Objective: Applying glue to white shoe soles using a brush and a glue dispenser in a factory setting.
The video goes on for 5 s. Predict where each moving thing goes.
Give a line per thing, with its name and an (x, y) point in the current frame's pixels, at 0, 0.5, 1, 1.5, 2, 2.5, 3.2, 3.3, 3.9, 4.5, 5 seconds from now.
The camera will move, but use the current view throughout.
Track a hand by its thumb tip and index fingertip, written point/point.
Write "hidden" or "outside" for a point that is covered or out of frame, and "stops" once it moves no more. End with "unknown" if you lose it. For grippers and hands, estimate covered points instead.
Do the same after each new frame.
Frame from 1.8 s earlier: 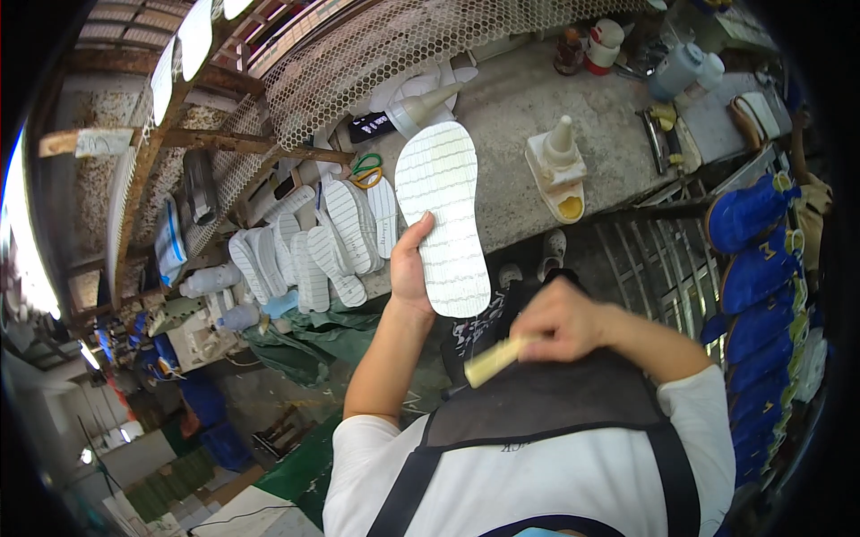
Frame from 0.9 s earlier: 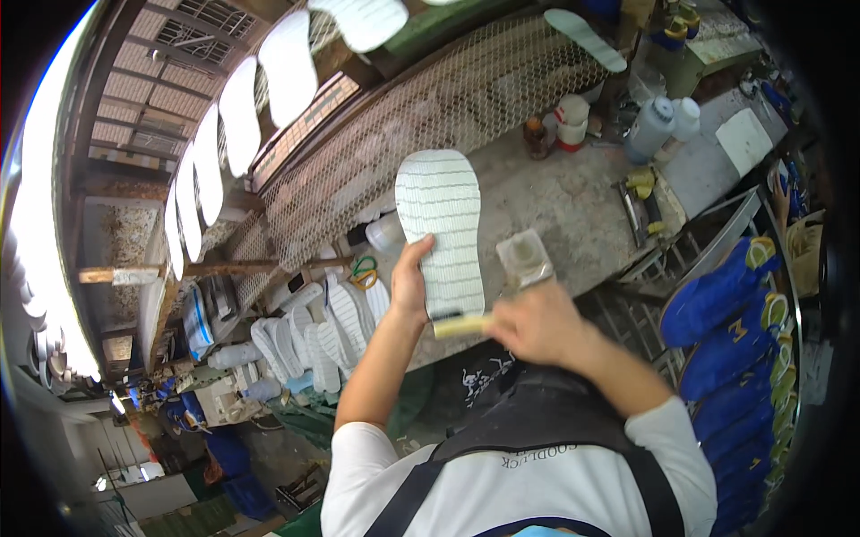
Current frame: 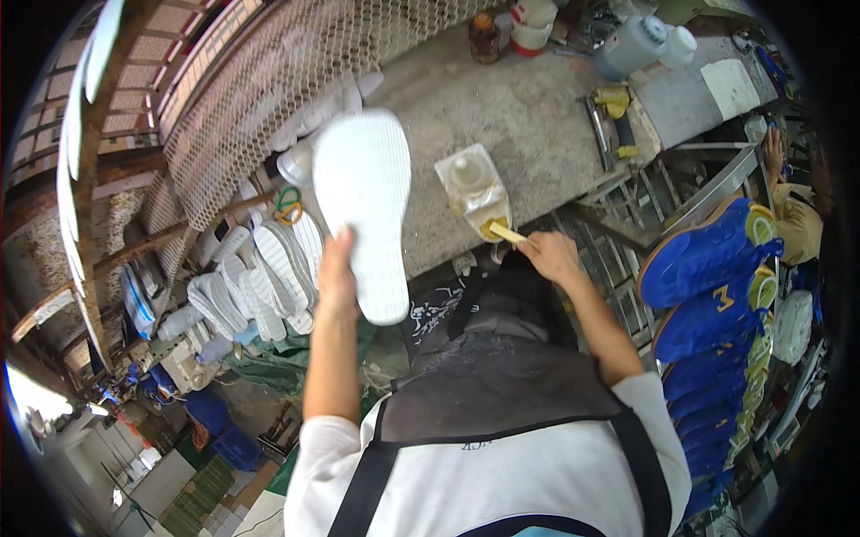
yellow-handled glue brush: (508, 235) (502, 227) (420, 256) (375, 231) (391, 196) (450, 293) (514, 233) (504, 231) (419, 239) (385, 248) (376, 211)
white striped shoe sole: (367, 212) (381, 315) (379, 297) (334, 309) (347, 310) (356, 105) hidden hidden hidden hidden outside
white striped shoe sole: hidden hidden hidden hidden hidden hidden (324, 119) (358, 234) (390, 301) (353, 314) (361, 277)
left hand: (342, 227)/(363, 217) (367, 327)/(388, 314) (374, 314)/(389, 288) (324, 327)/(343, 297) (341, 345)/(345, 307) (351, 106)/(358, 95) (293, 117)/(341, 106) (339, 247)/(367, 234) (378, 312)/(391, 289) (339, 343)/(351, 307) (350, 305)/(351, 272)
right hand: (520, 245)/(532, 247) (512, 240)/(521, 241) (447, 269)/(465, 263) (403, 287)/(420, 278) (415, 199)/(444, 189) (474, 304)/(494, 301) (528, 242)/(539, 249) (517, 240)/(529, 244) (449, 254)/(464, 250) (414, 273)/(434, 265) (401, 223)/(437, 211)

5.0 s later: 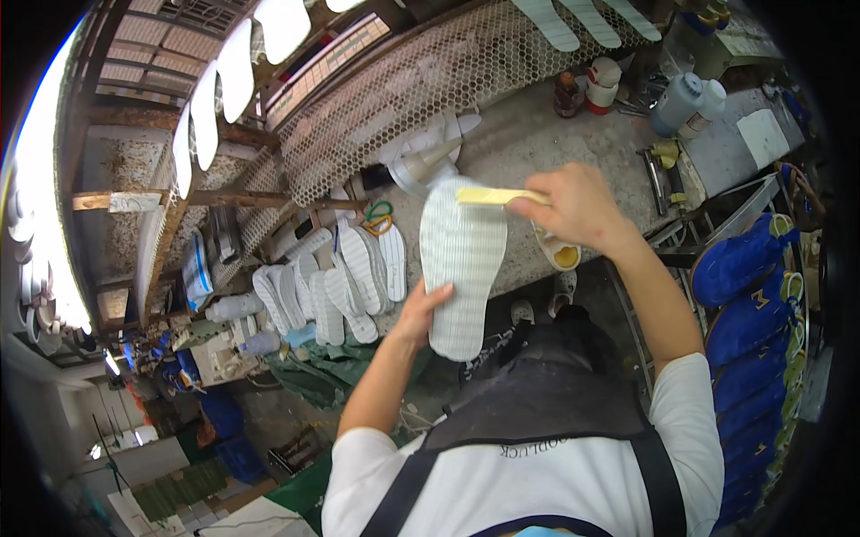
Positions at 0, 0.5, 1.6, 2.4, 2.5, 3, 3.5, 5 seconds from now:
yellow-handled glue brush: (497, 196) (585, 237) (522, 260) (478, 285) (520, 220) (460, 232) (598, 246) (571, 271)
white striped shoe sole: (461, 266) (491, 37) hidden (511, 31) stops
white striped shoe sole: hidden hidden (476, 308) (434, 316) (446, 318) (443, 223) (457, 45) hidden
left hand: (449, 285)/(448, 264) (481, 23)/(480, 25) (465, 313)/(473, 300) (420, 345)/(439, 313) (431, 346)/(442, 313) (436, 236)/(440, 221) (445, 34)/(437, 36) (445, 341)/(458, 331)
right hand: (517, 206)/(543, 206) (597, 249)/(611, 257) (544, 267)/(548, 271) (520, 275)/(532, 275) (542, 234)/(557, 244) (484, 239)/(506, 229) (605, 257)/(619, 269) (580, 279)/(581, 293)

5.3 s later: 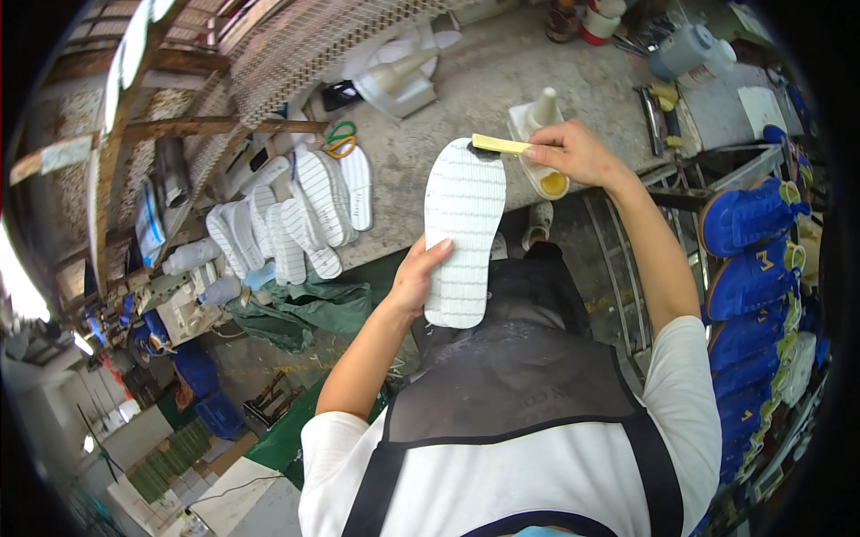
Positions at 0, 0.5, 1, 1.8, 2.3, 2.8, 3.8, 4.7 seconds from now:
yellow-handled glue brush: (501, 145) (446, 311) (421, 171) (476, 250) (582, 176) (552, 198) (409, 204) (407, 224)
white striped shoe sole: (462, 231) (363, 226) (388, 292) (380, 98) outside stops
white striped shoe sole: hidden hidden hidden hidden outside (449, 251) (369, 249) (384, 170)
left hand: (447, 241)/(460, 227) (348, 223)/(373, 206) (377, 316)/(395, 283) (363, 91)/(378, 81) outside (433, 248)/(449, 246) (351, 263)/(372, 239) (372, 183)/(386, 160)
right hand: (531, 155)/(536, 160) (461, 315)/(467, 303) (445, 177)/(463, 181) (503, 258)/(522, 248) (596, 193)/(605, 203) (562, 206)/(573, 213) (433, 217)/(451, 216) (433, 226)/(458, 215)

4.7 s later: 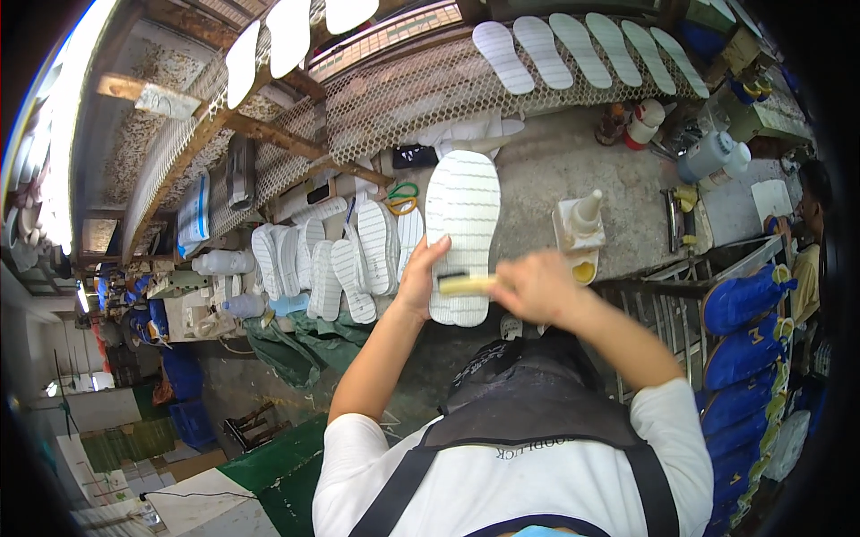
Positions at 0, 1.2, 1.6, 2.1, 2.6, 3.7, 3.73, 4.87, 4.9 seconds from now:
yellow-handled glue brush: (469, 285) (584, 279) (539, 297) (469, 369) (512, 307) (503, 261) (504, 260) (583, 284) (583, 283)
white striped shoe sole: (461, 235) (465, 81) stops
white striped shoe sole: hidden (492, 340) (480, 328) (432, 304) (463, 357) (415, 117) (419, 106) (428, 88) (428, 88)
left hand: (452, 244)/(461, 227) (471, 337)/(490, 342) (461, 328)/(474, 319) (418, 288)/(443, 282) (440, 367)/(463, 344) (410, 118)/(413, 109) (412, 105)/(414, 98) (420, 325)/(457, 316) (424, 338)/(464, 332)
right hand: (491, 290)/(512, 285) (592, 291)/(598, 296) (559, 306)/(560, 316) (485, 380)/(503, 373) (539, 317)/(550, 318) (506, 288)/(523, 292) (507, 287)/(524, 291) (586, 293)/(593, 300) (587, 293)/(594, 301)

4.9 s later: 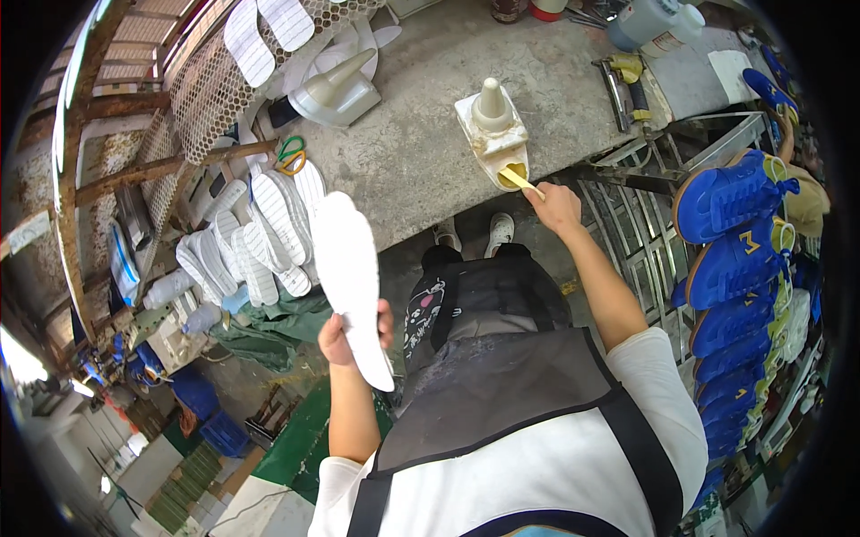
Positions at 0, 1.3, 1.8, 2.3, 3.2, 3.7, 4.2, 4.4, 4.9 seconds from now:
yellow-handled glue brush: (519, 181) (336, 203) (339, 269) (261, 100) (502, 185) (512, 182) (419, 232) (402, 353) (315, 244)
white striped shoe sole: (352, 287) (296, 259) (280, 240) (272, 209) (217, 75) stops
white striped shoe sole: hidden hidden hidden hidden (176, 107) (321, 295) (406, 246) (368, 243) (317, 237)
left hand: (327, 316)/(369, 294) (277, 258)/(298, 227) (271, 255)/(287, 230) (261, 221)/(275, 202) (175, 89)/(177, 92) (260, 301)/(297, 246) (340, 236)/(397, 207) (295, 245)/(329, 206) (239, 264)/(255, 224)
right hand: (526, 192)/(538, 198) (355, 212)/(378, 204) (350, 255)/(369, 231) (272, 100)/(307, 89) (511, 203)/(532, 215) (522, 192)/(533, 202) (441, 240)/(468, 226) (425, 350)/(443, 332) (331, 257)/(350, 242)

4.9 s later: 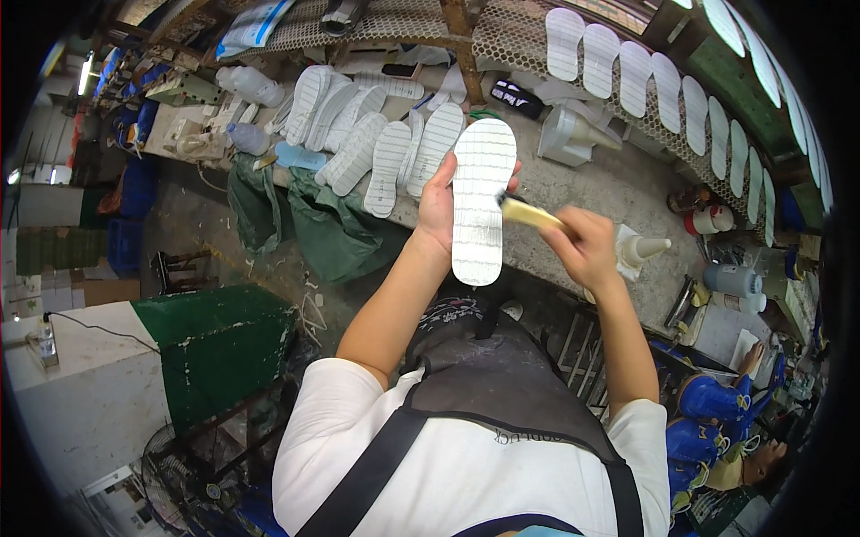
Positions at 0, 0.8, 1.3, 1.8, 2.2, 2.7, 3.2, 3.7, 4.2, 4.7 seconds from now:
yellow-handled glue brush: (531, 215) (560, 194) (553, 160) (529, 173) (516, 155) (438, 240) (553, 183) (617, 300) hidden hidden
white cone-shaped dispenser cap: (645, 248) (645, 248) (645, 248) (645, 248) (645, 248) (645, 248) (645, 248) (645, 248) (645, 248) (659, 295)
white striped shoe sole: (480, 201) (498, 225) (489, 231) (469, 247) (452, 241) (437, 204) (510, 90) (542, 37) stops
left hand: (447, 151)/(502, 151) (481, 184)/(518, 183) (461, 189)/(512, 195) (448, 214)/(494, 231) (427, 209)/(469, 210) (371, 165)/(454, 169) (456, 36)/(521, 45) (454, 160)/(456, 161) (481, 226)/(479, 254) (486, 259)/(484, 266)
right hand: (538, 236)/(552, 241) (571, 213)/(572, 231) (579, 172)/(600, 172) (553, 187)/(570, 206) (536, 171)/(555, 186) (458, 243)/(481, 238) (556, 201)/(578, 221) (620, 314)/(616, 336) (612, 281)/(628, 291) (664, 300)/(660, 292)

